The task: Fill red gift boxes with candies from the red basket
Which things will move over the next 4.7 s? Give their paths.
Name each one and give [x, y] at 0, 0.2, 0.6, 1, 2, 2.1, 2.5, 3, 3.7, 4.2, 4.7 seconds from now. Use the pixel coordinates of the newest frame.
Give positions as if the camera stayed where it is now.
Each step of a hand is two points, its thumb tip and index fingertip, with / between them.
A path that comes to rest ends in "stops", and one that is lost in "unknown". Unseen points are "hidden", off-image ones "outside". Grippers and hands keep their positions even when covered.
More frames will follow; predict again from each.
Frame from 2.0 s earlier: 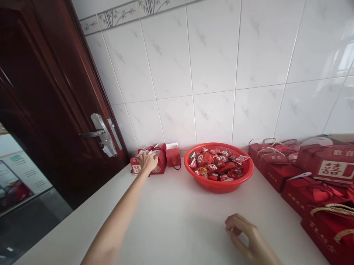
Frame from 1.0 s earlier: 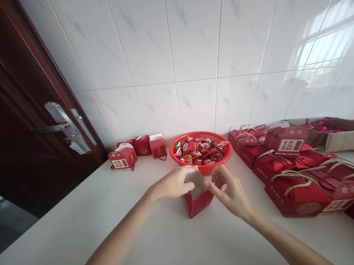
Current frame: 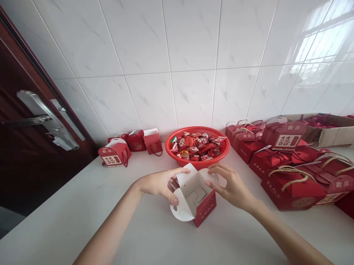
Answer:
small red gift box with white interior: [197, 199] [197, 200] [197, 193] stops
handful of red and white candy packets: hidden hidden hidden hidden hidden hidden [183, 146] [177, 141] [191, 153] [188, 147] [188, 143]
handful of small red wrapped candies: hidden hidden hidden hidden hidden hidden [201, 140] [204, 138] [208, 137] [209, 137] [217, 137]
left hand: [180, 208]/[190, 171] [179, 213]/[189, 174] [182, 204]/[187, 170] [185, 193]/[186, 170] [183, 154]/[185, 153] [183, 150]/[185, 148] [185, 151]/[188, 144] [176, 143]/[180, 139] [190, 160]/[192, 157] [188, 141]/[193, 140] [185, 137]/[187, 137]
right hand: [205, 180]/[208, 176] [210, 202]/[206, 176] [211, 201]/[205, 169] [212, 186]/[209, 168] [194, 149]/[191, 151] [195, 145]/[193, 147] [199, 137]/[199, 137] [198, 139]/[202, 136] [204, 135]/[209, 138] [204, 135]/[208, 138] [218, 132]/[219, 135]

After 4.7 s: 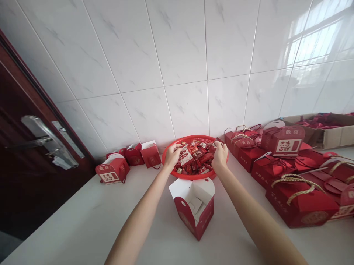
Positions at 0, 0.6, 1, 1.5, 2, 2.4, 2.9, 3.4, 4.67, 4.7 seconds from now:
handful of red and white candy packets: [185, 155] [186, 152] [186, 151] [190, 163] [190, 162] [187, 156] [186, 155] [186, 157] [184, 154] [184, 154]
handful of small red wrapped candies: [215, 146] [213, 145] [211, 145] [210, 145] [209, 146] [209, 146] [206, 147] [204, 147] [198, 151] [198, 151]
left hand: [181, 148]/[184, 148] [181, 149]/[182, 144] [179, 151]/[181, 145] [189, 170]/[193, 168] [194, 166]/[194, 167] [194, 154]/[187, 160] [192, 152]/[196, 151] [189, 153]/[194, 154] [191, 155]/[192, 150] [192, 155]/[193, 151]
right hand: [215, 141]/[216, 144] [210, 143]/[214, 146] [207, 142]/[212, 147] [207, 143]/[210, 147] [205, 144]/[208, 147] [205, 145]/[208, 147] [200, 145]/[204, 148] [199, 145]/[203, 149] [192, 150]/[200, 146] [192, 151]/[200, 146]

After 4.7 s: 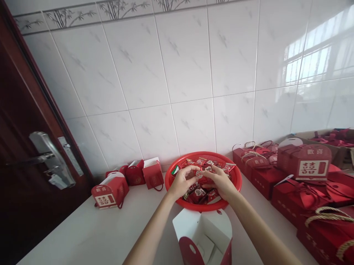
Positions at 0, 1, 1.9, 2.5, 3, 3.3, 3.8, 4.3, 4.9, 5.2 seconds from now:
handful of red and white candy packets: [191, 175] [204, 185] [196, 172] [194, 174] [193, 174] [194, 173] [204, 182] [208, 188] [195, 171] [198, 175]
handful of small red wrapped candies: [207, 172] [222, 167] [221, 166] [220, 167] [220, 167] [211, 171] [226, 165] stops
left hand: [200, 177]/[201, 171] [205, 190]/[208, 186] [193, 168]/[196, 166] [192, 166]/[196, 165] [193, 165]/[195, 162] [199, 167]/[200, 166] [212, 188]/[215, 178] [216, 192]/[216, 190] [199, 167]/[197, 171] [197, 169]/[200, 168]
right hand: [200, 172]/[208, 166] [213, 164]/[220, 165] [212, 164]/[218, 165] [211, 165]/[216, 166] [211, 163]/[215, 165] [205, 169]/[209, 168] [219, 161]/[224, 163] stops

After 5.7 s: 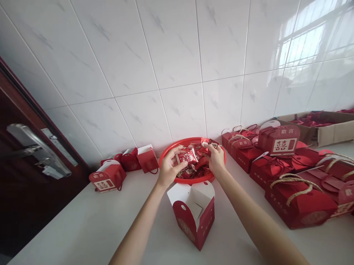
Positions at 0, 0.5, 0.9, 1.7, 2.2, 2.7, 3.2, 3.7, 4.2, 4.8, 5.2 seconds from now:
handful of red and white candy packets: [185, 156] [193, 225] stops
handful of small red wrapped candies: [209, 144] [205, 147] [191, 153] [194, 163] [193, 169] [189, 176] [195, 212] [194, 213] [194, 214] [192, 217] [189, 226]
left hand: [188, 161]/[183, 148] [190, 189]/[196, 178] [182, 166]/[181, 157] [182, 172]/[184, 158] [182, 193]/[181, 203] [174, 222]/[180, 199] [173, 225]/[181, 198] [173, 226]/[183, 199] [172, 227]/[184, 202] [172, 228]/[184, 202] [173, 228]/[182, 207]
right hand: [204, 144]/[210, 146] [201, 146]/[206, 147] [187, 154]/[191, 154] [188, 172]/[187, 163] [186, 185]/[187, 176] [184, 179]/[188, 178] [189, 192]/[187, 190] [193, 230]/[196, 233] [195, 210]/[188, 220] [196, 202]/[187, 214] [185, 213]/[179, 212]

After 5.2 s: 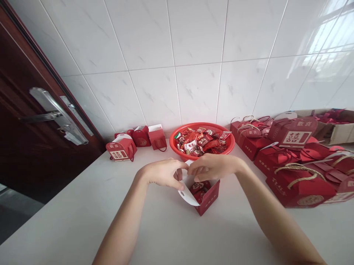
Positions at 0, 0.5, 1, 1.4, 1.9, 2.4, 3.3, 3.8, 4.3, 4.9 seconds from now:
small red gift box with white interior: [200, 189] [200, 190] [205, 197] [213, 206] [211, 202] [212, 205] [215, 198] stops
left hand: [184, 191]/[190, 178] [186, 192]/[190, 167] [190, 204]/[198, 177] [210, 216]/[221, 186] [205, 197]/[200, 189] [207, 200]/[193, 189] [212, 191]/[194, 188] [212, 190]/[195, 188] [212, 190]/[196, 190] [212, 190]/[196, 191]
right hand: [195, 181]/[189, 181] [215, 183]/[209, 174] [220, 183]/[220, 180] [221, 181]/[220, 180] [221, 185]/[219, 177] [215, 194]/[212, 191] [219, 187]/[213, 187] [219, 186]/[214, 184] stops

